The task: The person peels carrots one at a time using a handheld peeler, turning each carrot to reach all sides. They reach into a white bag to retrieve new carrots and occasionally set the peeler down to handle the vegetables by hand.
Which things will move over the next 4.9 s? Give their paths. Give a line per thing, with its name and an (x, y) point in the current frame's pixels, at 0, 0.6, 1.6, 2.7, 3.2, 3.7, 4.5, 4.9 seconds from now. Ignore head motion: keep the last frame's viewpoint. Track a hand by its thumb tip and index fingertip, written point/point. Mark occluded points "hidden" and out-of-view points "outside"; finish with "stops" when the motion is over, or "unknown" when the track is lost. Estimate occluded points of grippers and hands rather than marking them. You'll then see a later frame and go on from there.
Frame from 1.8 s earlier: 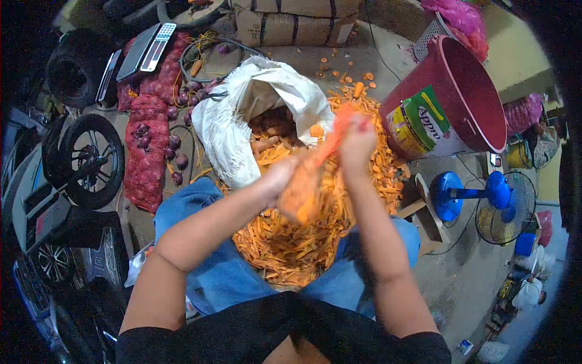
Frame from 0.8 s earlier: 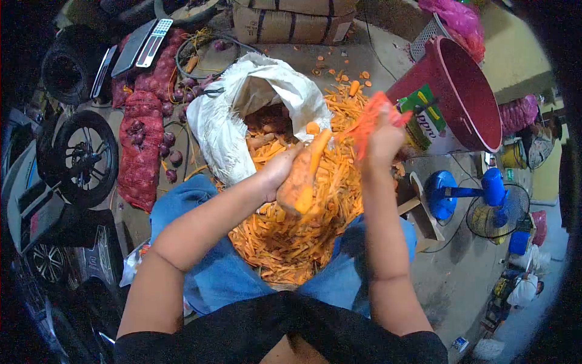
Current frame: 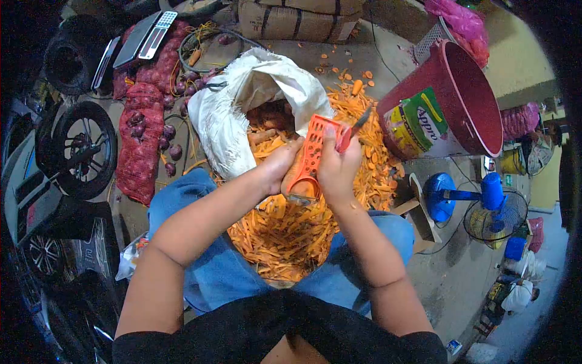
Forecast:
large carrot: (295, 175) (297, 173) (309, 183) (309, 178) (295, 161) (312, 182) (296, 167) (311, 175)
orange plastic peeler: (316, 155) (320, 152) (342, 128) (362, 119) (328, 126) (375, 119) (316, 139) (372, 117)
red-handled knife: (354, 128) (363, 126) hidden hidden (368, 112) (407, 116) (365, 114) (405, 115)
left hand: (304, 136)/(321, 144) (309, 135)/(325, 147) (315, 150)/(327, 165) (311, 146)/(326, 162) (295, 134)/(311, 140) (317, 158)/(327, 171) (298, 139)/(315, 147) (314, 150)/(329, 162)
right hand: (330, 127)/(325, 128) (337, 124)/(332, 125) (362, 110)/(356, 115) (383, 109)/(376, 114) (345, 105)/(336, 110) (391, 110)/(384, 116) (338, 116)/(334, 122) (389, 108)/(385, 113)

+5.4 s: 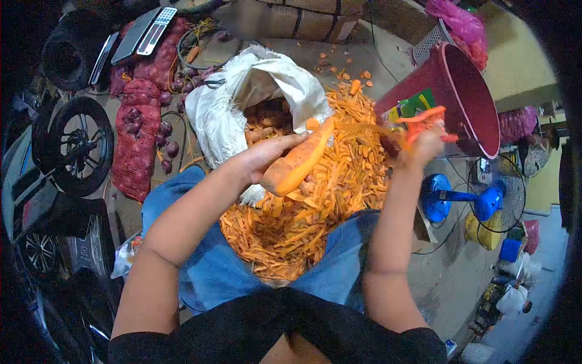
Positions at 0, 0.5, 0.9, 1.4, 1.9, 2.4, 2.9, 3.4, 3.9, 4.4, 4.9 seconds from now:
large carrot: (298, 161) (304, 165) (306, 171) (306, 180) (305, 176) (305, 178) (295, 152) (314, 175) (323, 196) (296, 161) (294, 168)
orange plastic peeler: (418, 125) (388, 117) (379, 114) (391, 118) (375, 113) (379, 113) (318, 135) (379, 115) (383, 118) (313, 142) (316, 145)
red-handled knife: (457, 139) (434, 122) (418, 115) (421, 122) (413, 110) (409, 113) (362, 112) (412, 115) (389, 115) (356, 118) (363, 123)
left hand: (304, 135)/(316, 148) (309, 136)/(322, 155) (312, 142)/(326, 163) (315, 155)/(327, 173) (310, 150)/(322, 171) (312, 151)/(325, 172) (303, 128)/(317, 138) (321, 150)/(333, 165) (328, 166)/(337, 179) (304, 131)/(319, 142) (307, 133)/(324, 146)
right hand: (440, 122)/(434, 116) (410, 109)/(404, 107) (398, 106)/(392, 109) (406, 113)/(400, 114) (390, 104)/(383, 109) (393, 106)/(388, 112) (336, 110)/(331, 119) (397, 108)/(390, 112) (400, 109)/(394, 115) (329, 113)/(329, 122) (340, 115)/(336, 119)

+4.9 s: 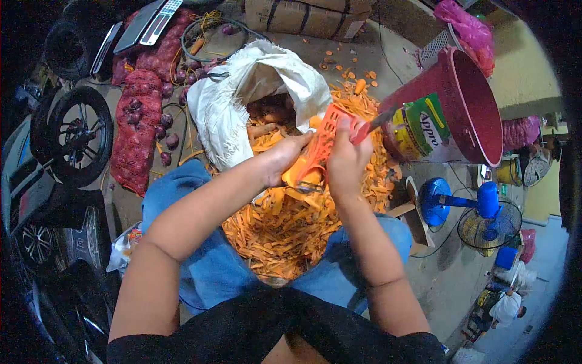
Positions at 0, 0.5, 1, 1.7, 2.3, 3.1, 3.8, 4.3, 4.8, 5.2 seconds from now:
large carrot: (298, 167) (309, 156) (321, 191) (311, 174) (310, 169) (301, 179) (296, 177) (297, 178) (316, 173) (309, 163)
orange plastic peeler: (323, 146) (364, 123) (400, 126) (382, 120) (375, 119) (328, 142) (319, 143) (323, 139) (399, 122) (372, 115)
red-handled knife: (372, 126) (412, 116) (429, 131) (427, 117) (421, 118) (370, 122) (362, 120) (367, 118) (429, 122) (413, 111)
left hand: (313, 132)/(330, 146) (310, 136)/(325, 151) (324, 160)/(333, 177) (317, 151)/(329, 164) (310, 151)/(324, 164) (310, 145)/(325, 158) (304, 145)/(317, 157) (307, 144)/(322, 158) (316, 155)/(324, 173) (309, 143)/(318, 157)
right hand: (349, 116)/(344, 120) (382, 106)/(375, 105) (415, 119)/(408, 119) (401, 109)/(394, 114) (394, 107)/(385, 109) (351, 115)/(345, 121) (348, 115)/(345, 119) (352, 111)/(346, 111) (416, 112)/(413, 117) (392, 102)/(383, 105)

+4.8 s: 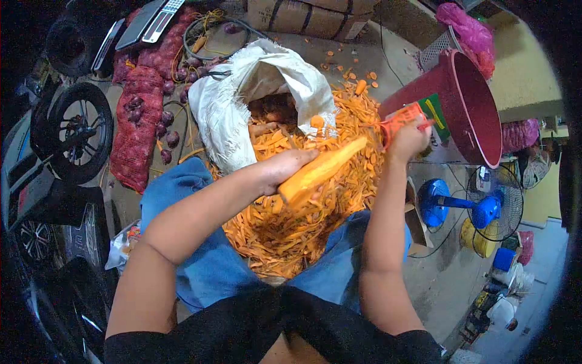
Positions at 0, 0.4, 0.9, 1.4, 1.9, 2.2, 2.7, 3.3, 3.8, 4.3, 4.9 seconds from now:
large carrot: (318, 171) (312, 161) (310, 151) (310, 142) (318, 157) (332, 149) (334, 153) (331, 151) (327, 139) (330, 140) (319, 139)
orange plastic peeler: (400, 122) (374, 115) (342, 123) (363, 117) (354, 122) (413, 122) (416, 124) (394, 118) (445, 138) (400, 115) (356, 116)
red-handled knife: (429, 123) (414, 112) (386, 117) (409, 117) (397, 119) (452, 133) (451, 137) (429, 122) (470, 159) (436, 122) (402, 110)
left hand: (319, 153)/(326, 171) (312, 141)/(320, 155) (304, 127)/(323, 149) (301, 122)/(324, 144) (314, 160)/(331, 138) (307, 172)/(331, 153) (309, 181)/(330, 156) (319, 183)/(331, 140) (314, 176)/(322, 133) (318, 176)/(329, 135) (315, 166)/(318, 130)
right hand: (417, 112)/(414, 117) (393, 102)/(385, 105) (365, 107)/(363, 109) (389, 108)/(385, 111) (377, 107)/(373, 112) (429, 119)/(426, 119) (432, 121)/(427, 120) (409, 113)/(408, 114) (462, 139)/(456, 137) (421, 111)/(423, 111) (376, 104)/(372, 109)

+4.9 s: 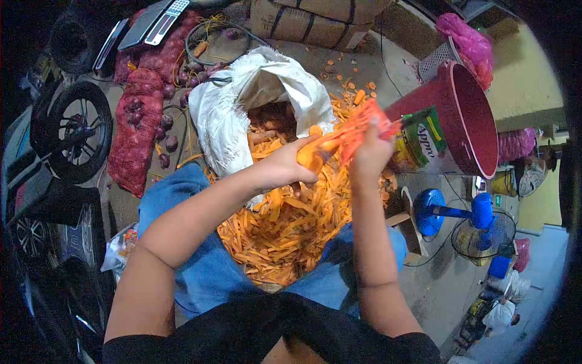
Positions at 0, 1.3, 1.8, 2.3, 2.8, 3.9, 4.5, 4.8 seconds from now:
large carrot: (318, 151) (320, 146) (320, 150) (322, 151) (322, 151) (325, 161) (326, 161) (320, 143)
orange plastic peeler: (356, 129) (418, 133) (388, 126) (400, 129) (396, 126) (401, 138) (388, 133) (399, 132)
red-handled knife: (400, 124) (455, 148) (415, 131) (435, 137) (430, 131) (426, 144) (413, 136) (433, 138)
left hand: (314, 178)/(318, 142) (306, 182)/(310, 142) (308, 183)/(311, 143) (304, 184)/(310, 141) (304, 185)/(310, 145) (305, 190)/(312, 152) (304, 190)/(312, 151) (310, 158)/(316, 140)
right hand: (375, 117)/(371, 123) (436, 130)/(433, 128) (406, 119)/(414, 125) (415, 125)/(411, 124) (404, 120)/(403, 125) (413, 135)/(412, 139) (402, 128)/(402, 134) (418, 126)/(411, 122)

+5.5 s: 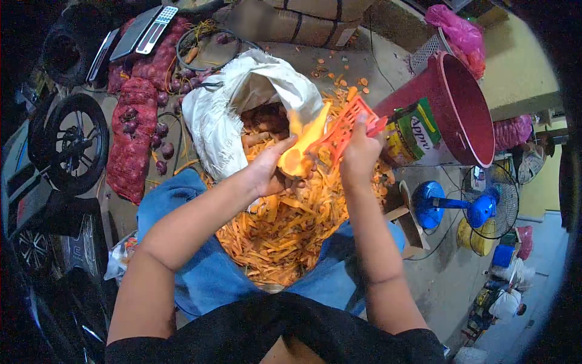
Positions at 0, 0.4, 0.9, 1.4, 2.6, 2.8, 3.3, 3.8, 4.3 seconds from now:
large carrot: (305, 144) (321, 169) (318, 173) (305, 150) (300, 164) (312, 167) (303, 160) (297, 156) (296, 162)
orange plastic peeler: (344, 130) (399, 124) (396, 124) (342, 132) (332, 132) (398, 122) (329, 135) (321, 143) (318, 142)
red-handled knife: (386, 120) (428, 131) (425, 127) (383, 117) (367, 122) (433, 126) (371, 118) (365, 126) (365, 123)
left hand: (292, 135)/(313, 148) (310, 155)/(320, 175) (308, 161)/(316, 180) (297, 138)/(311, 151) (302, 137)/(317, 148) (308, 151)/(317, 163) (306, 135)/(320, 151) (297, 133)/(313, 144) (299, 138)/(314, 153)
right hand: (362, 115)/(356, 120) (412, 118)/(407, 120) (413, 119)/(409, 123) (358, 116)/(355, 119) (352, 116)/(353, 120) (411, 115)/(407, 119) (351, 114)/(348, 124) (340, 122)/(335, 124) (348, 117)/(341, 116)

